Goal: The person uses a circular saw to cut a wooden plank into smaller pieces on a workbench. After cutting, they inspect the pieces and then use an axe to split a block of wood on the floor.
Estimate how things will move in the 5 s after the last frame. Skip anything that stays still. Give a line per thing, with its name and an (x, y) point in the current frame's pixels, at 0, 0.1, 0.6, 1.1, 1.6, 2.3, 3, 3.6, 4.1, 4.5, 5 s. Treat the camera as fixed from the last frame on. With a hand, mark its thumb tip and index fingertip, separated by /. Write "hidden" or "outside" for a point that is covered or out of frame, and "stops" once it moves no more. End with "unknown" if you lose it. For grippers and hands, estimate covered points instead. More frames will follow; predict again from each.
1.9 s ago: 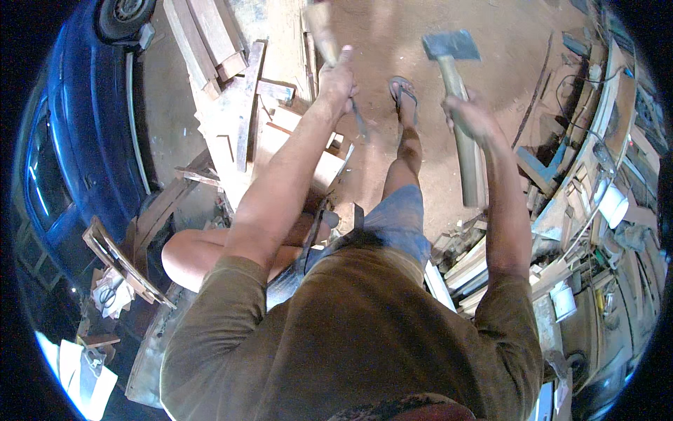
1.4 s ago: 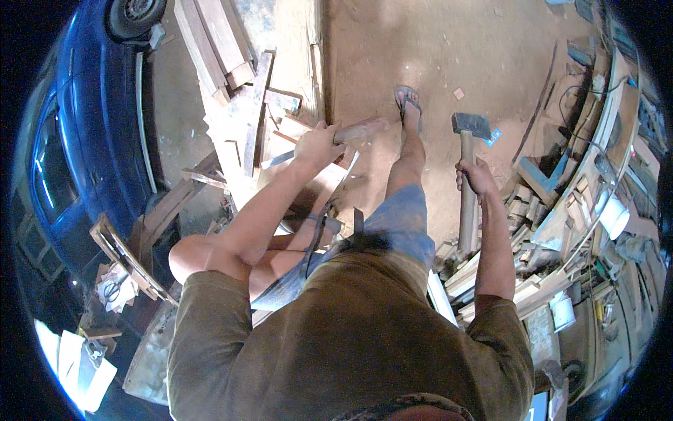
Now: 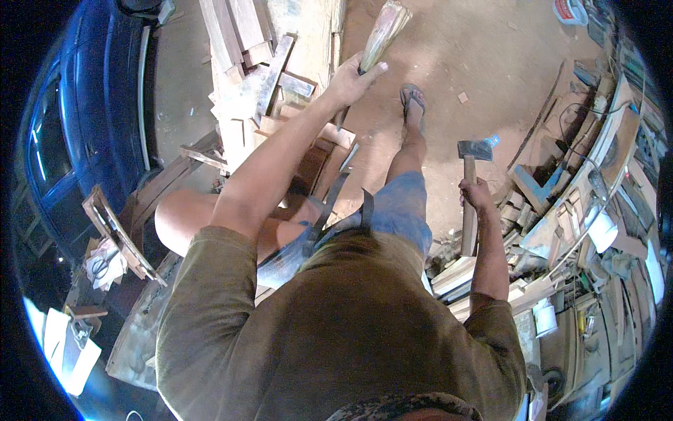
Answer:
chisel with worn wooden handle: (367, 63) (367, 63) (366, 64) (364, 65) (362, 64) (360, 64) (359, 64) (361, 68) (365, 87) (368, 58) (367, 67)
small axe with wooden handle: (470, 184) (466, 185) (458, 183) (454, 181) (452, 178) (451, 177) (449, 175) (477, 104) (457, 55) (473, 54) (473, 93)
left hand: (386, 67)/(375, 70) (390, 62)/(381, 67) (386, 64)/(377, 77) (383, 63)/(373, 79) (383, 62)/(371, 78) (380, 61)/(370, 78) (379, 60)/(369, 77) (384, 63)/(372, 81) (382, 85)/(373, 97) (391, 56)/(380, 74) (387, 65)/(375, 78)
right hand: (461, 184)/(463, 185) (457, 184)/(460, 186) (448, 183)/(451, 186) (445, 184)/(447, 185) (442, 179)/(446, 181) (441, 178)/(445, 180) (439, 177)/(443, 179) (468, 104)/(466, 107) (433, 56)/(441, 52) (458, 54)/(461, 57) (459, 94)/(462, 96)

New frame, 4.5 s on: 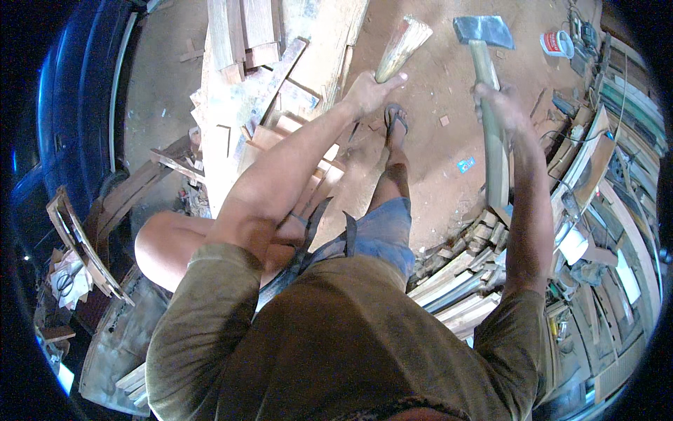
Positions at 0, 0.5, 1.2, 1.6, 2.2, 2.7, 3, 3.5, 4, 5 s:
chisel with worn wooden handle: (381, 78) (375, 87) (378, 88) (378, 87) (378, 93) (393, 109) (383, 100) (380, 98) (375, 97) (364, 105)
small axe with wooden handle: (489, 89) (483, 126) (468, 88) (467, 106) (475, 135) (478, 127) (494, 111) (468, 98) (458, 100) (436, 99)
left hand: (407, 79)/(389, 96) (398, 87)/(380, 99) (398, 94)/(379, 101) (404, 90)/(381, 104) (400, 97)/(385, 100) (413, 119)/(400, 114) (403, 107)/(386, 107) (400, 104)/(381, 110) (391, 104)/(374, 108) (383, 107)/(362, 118)
right hand: (476, 88)/(476, 90) (470, 125)/(471, 127) (455, 82)/(458, 85) (455, 105)/(457, 106) (462, 129)/(465, 133) (470, 126)/(473, 127) (461, 115)/(464, 122) (454, 85)/(455, 94) (441, 91)/(446, 97) (424, 91)/(431, 97)

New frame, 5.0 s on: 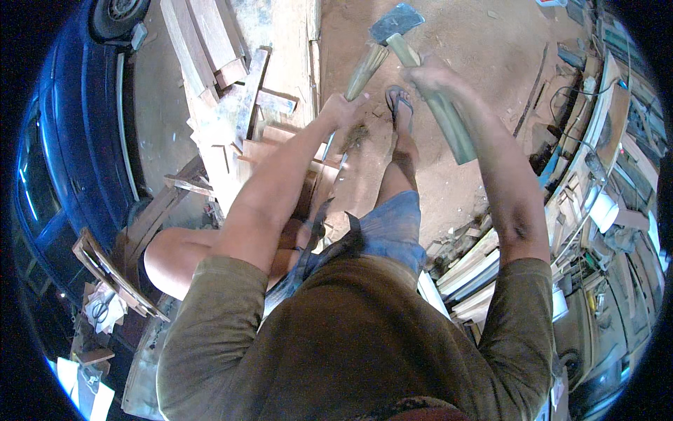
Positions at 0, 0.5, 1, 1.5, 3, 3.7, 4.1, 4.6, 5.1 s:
chisel with worn wooden handle: (350, 95) (315, 72) (360, 147) (223, 138) (342, 161) (380, 95) (357, 85) stops
small axe with wooden handle: (421, 74) (454, 121) (473, 183) (496, 164) (490, 174) (479, 175) (476, 168) (479, 150) (477, 103)
left hand: (369, 93)/(352, 109) (334, 65)/(336, 84) (362, 156)/(362, 138) (234, 133)/(230, 139) (339, 169)/(336, 166) (391, 101)/(376, 93) (367, 88)/(355, 86) stops
right hand: (405, 68)/(416, 73) (441, 119)/(444, 122) (462, 177)/(463, 183) (485, 162)/(488, 167) (481, 171)/(482, 175) (469, 172)/(469, 176) (466, 167)/(467, 170) (469, 150)/(470, 154) (467, 101)/(470, 105)

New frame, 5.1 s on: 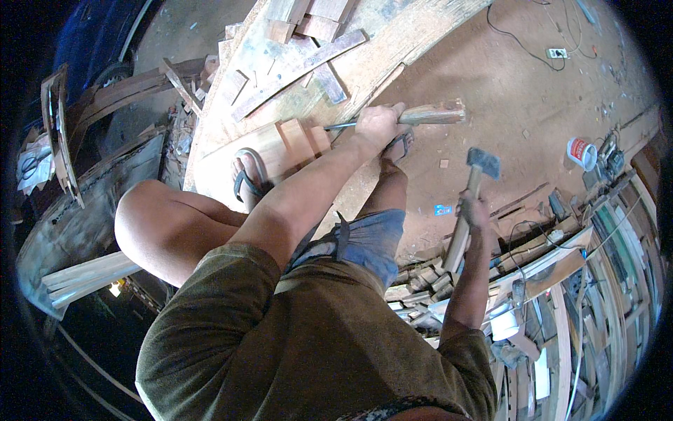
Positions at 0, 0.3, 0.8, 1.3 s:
small axe with wooden handle: (470, 198) (517, 154) (479, 140) (503, 161)
right hand: (465, 191)/(463, 195) (509, 144)/(506, 148) (462, 139)/(466, 140) (493, 153)/(493, 154)

